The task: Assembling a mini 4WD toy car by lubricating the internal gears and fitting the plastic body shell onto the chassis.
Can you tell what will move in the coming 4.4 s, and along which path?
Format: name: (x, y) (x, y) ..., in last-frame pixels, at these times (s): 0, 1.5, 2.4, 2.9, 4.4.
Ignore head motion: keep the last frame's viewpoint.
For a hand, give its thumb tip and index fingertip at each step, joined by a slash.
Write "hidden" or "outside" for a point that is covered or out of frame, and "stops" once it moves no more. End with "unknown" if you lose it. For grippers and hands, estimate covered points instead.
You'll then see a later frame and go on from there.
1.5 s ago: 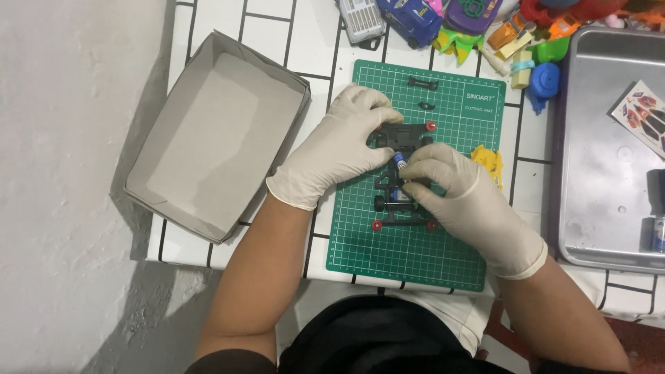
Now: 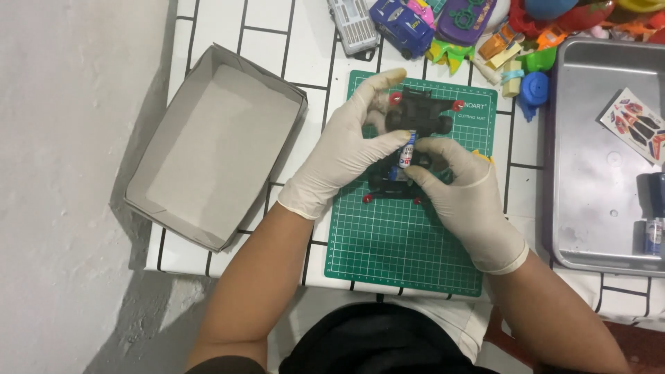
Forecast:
black toy car chassis: (408, 145) (439, 133) (432, 141) (430, 134) (425, 118)
blue and white AA battery: (407, 151) (431, 130) (425, 132) (419, 119) (416, 111)
blue and white AA battery: (654, 237) (654, 237) (654, 237) hidden (452, 115)
left hand: (419, 138)/(404, 75) (432, 138)/(433, 108) (436, 149)/(431, 118) (418, 134)/(416, 102) (426, 128)/(426, 89)
right hand: (403, 170)/(413, 146) (418, 149)/(434, 134) (422, 151)/(425, 135) (627, 215)/(630, 201) (455, 116)/(478, 95)

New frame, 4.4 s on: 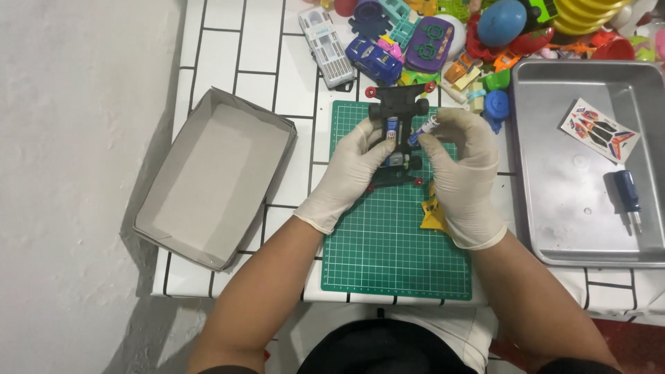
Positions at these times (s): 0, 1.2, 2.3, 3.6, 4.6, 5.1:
black toy car chassis: (397, 135) (394, 134) (400, 140) (408, 155) (407, 158) (412, 160)
blue and white AA battery: (392, 130) (391, 129) (395, 137) (401, 153) stops
blue and white AA battery: (422, 131) (430, 138) (404, 139) (409, 153) (412, 154) (415, 156)
left hand: (402, 144)/(398, 111) (405, 143)/(407, 115) (405, 148)/(406, 121) (415, 169)/(385, 103) (414, 171)/(388, 108) (414, 175)/(391, 113)
right hand: (424, 132)/(440, 112) (434, 141)/(434, 113) (411, 136)/(414, 124) (411, 142)/(419, 121) (408, 141)/(416, 120) (416, 150)/(421, 116)

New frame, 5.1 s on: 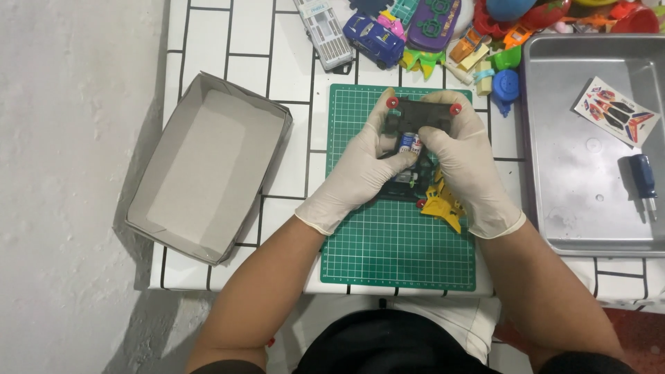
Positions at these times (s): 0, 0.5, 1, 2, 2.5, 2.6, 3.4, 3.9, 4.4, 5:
black toy car chassis: (414, 148) (392, 132) (389, 131) (390, 132) (393, 136) (395, 136) (396, 137) (397, 138) (396, 140) (379, 131)
blue and white AA battery: (406, 143) (385, 123) (384, 131) (386, 133) (391, 132) (392, 132) (396, 133) (473, 147) hidden hidden
blue and white AA battery: (417, 144) (396, 123) (394, 129) (411, 127) (416, 134) (417, 135) (425, 145) (471, 131) hidden hidden
left hand: (416, 163)/(391, 97) (402, 137)/(372, 84) (391, 134)/(373, 77) (382, 129)/(369, 79) (385, 132)/(373, 79) (385, 134)/(375, 82) (389, 135)/(381, 88) (385, 129)/(380, 89) (388, 128)/(388, 92) (368, 118)/(369, 92)
right hand: (418, 137)/(424, 100) (419, 130)/(419, 93) (403, 142)/(397, 107) (416, 132)/(421, 110) (389, 148)/(403, 135) (387, 150)/(402, 137) (394, 144)/(400, 140) (478, 109)/(468, 82) (599, 195)/(593, 175) (601, 162)/(604, 129)

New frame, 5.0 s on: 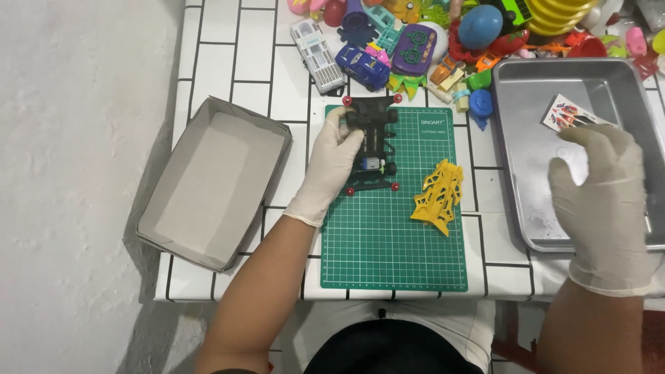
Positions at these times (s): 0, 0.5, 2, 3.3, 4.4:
black toy car chassis: (371, 143) (364, 144) (349, 125) (380, 149) (378, 149)
yellow car body shell: (439, 195) (439, 195) (417, 153) (383, 147) (381, 142)
left hand: (361, 132)/(361, 109) (356, 132)/(350, 110) (334, 107)/(345, 99) (370, 135)/(387, 126) (367, 135)/(383, 126)
right hand: (565, 162)/(564, 135) (411, 156)/(409, 137) (420, 183)/(404, 151) (382, 191)/(379, 171) (381, 186)/(376, 167)

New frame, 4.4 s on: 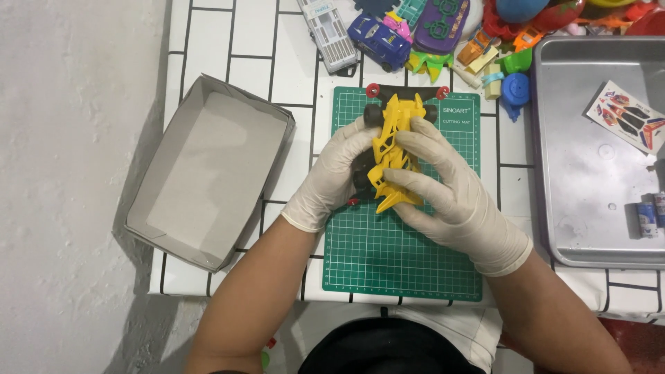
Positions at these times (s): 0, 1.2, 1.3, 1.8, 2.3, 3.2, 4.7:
black toy car chassis: (391, 145) (392, 143) (392, 142) (389, 142) (391, 141) (367, 125) (351, 114)
yellow car body shell: (397, 152) (400, 143) (401, 143) (397, 134) (393, 133) (366, 115) (350, 107)
left hand: (380, 129)/(398, 118) (378, 120)/(402, 107) (366, 116)/(404, 120) (380, 120)/(405, 113) (389, 133)/(400, 115) (363, 111)/(373, 88) (346, 103)/(354, 85)
right hand: (393, 190)/(388, 172) (396, 181)/(401, 162) (393, 179)/(405, 161) (396, 171)/(405, 153) (411, 175)/(403, 145) (439, 166)/(424, 125) (416, 196)/(386, 191)

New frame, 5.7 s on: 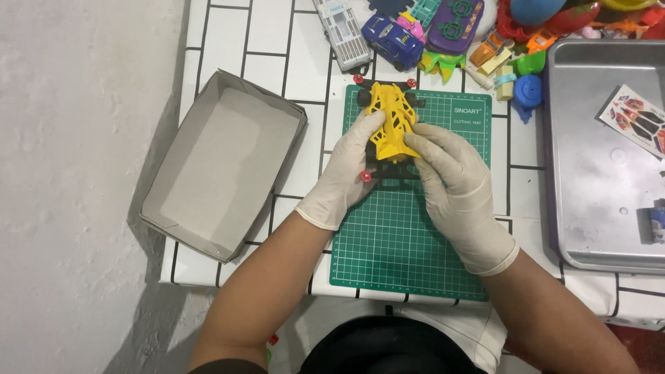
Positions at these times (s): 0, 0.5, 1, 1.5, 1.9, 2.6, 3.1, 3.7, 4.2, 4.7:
black toy car chassis: (389, 131) (392, 132) (394, 133) (394, 133) (394, 130) (402, 130) (404, 130) (394, 124) (359, 102) (367, 104)
yellow car body shell: (393, 122) (395, 122) (397, 123) (398, 122) (399, 121) (405, 127) (407, 122) (396, 113) (356, 93) (367, 97)
left hand: (383, 110)/(391, 100) (392, 112)/(396, 99) (394, 117)/(397, 103) (394, 117)/(397, 102) (396, 119)/(396, 101) (406, 145)/(405, 107) (411, 137)/(405, 103) (399, 115)/(398, 101) (355, 93)/(353, 78) (371, 100)/(364, 85)
right hand: (416, 155)/(408, 134) (422, 151)/(414, 132) (411, 156)/(414, 131) (408, 160)/(418, 133) (407, 163)/(418, 131) (405, 173)/(438, 117) (408, 167)/(437, 110) (399, 176)/(439, 100) (437, 141)/(432, 114) (431, 122)/(429, 105)

